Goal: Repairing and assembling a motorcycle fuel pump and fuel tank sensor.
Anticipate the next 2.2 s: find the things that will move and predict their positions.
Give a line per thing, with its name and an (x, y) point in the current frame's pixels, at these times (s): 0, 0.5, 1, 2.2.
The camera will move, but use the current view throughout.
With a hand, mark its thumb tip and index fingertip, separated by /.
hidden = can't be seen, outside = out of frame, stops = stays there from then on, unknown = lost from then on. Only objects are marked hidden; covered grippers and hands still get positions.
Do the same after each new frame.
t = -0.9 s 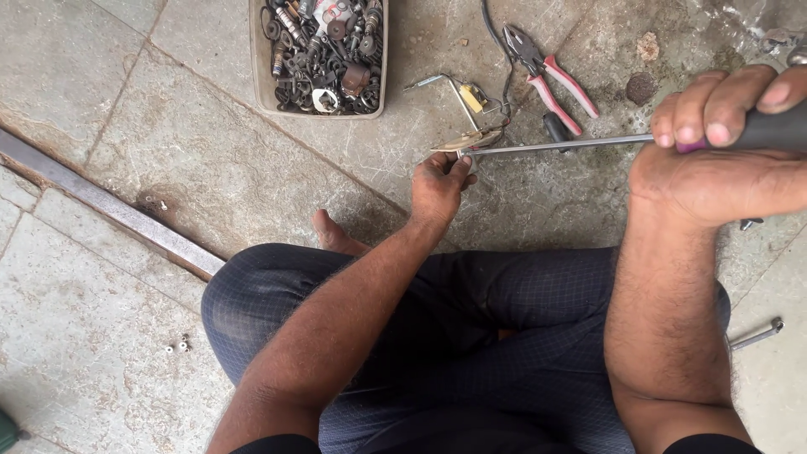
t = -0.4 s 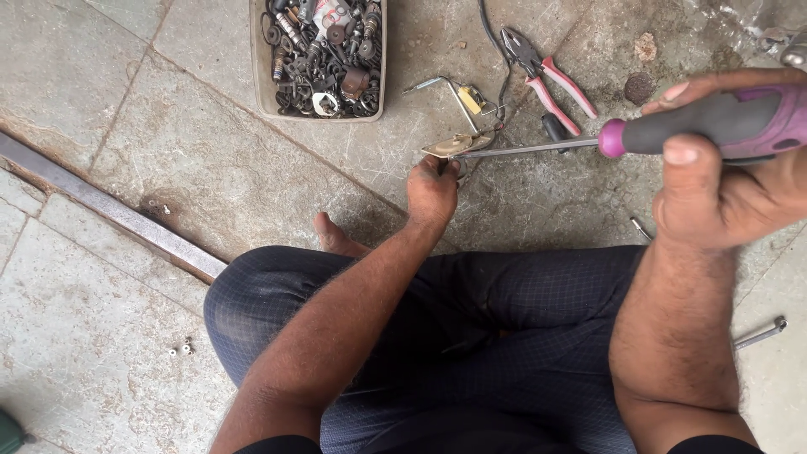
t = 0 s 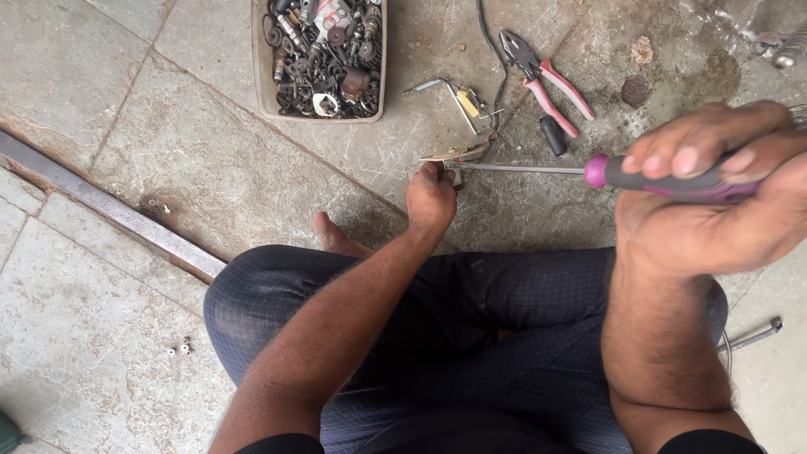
long screwdriver with purple and grey handle: (598, 170) (578, 196) (601, 170) (632, 149)
right hand: outside/(734, 166) (792, 190)/(699, 212) outside/(734, 153) outside/(755, 130)

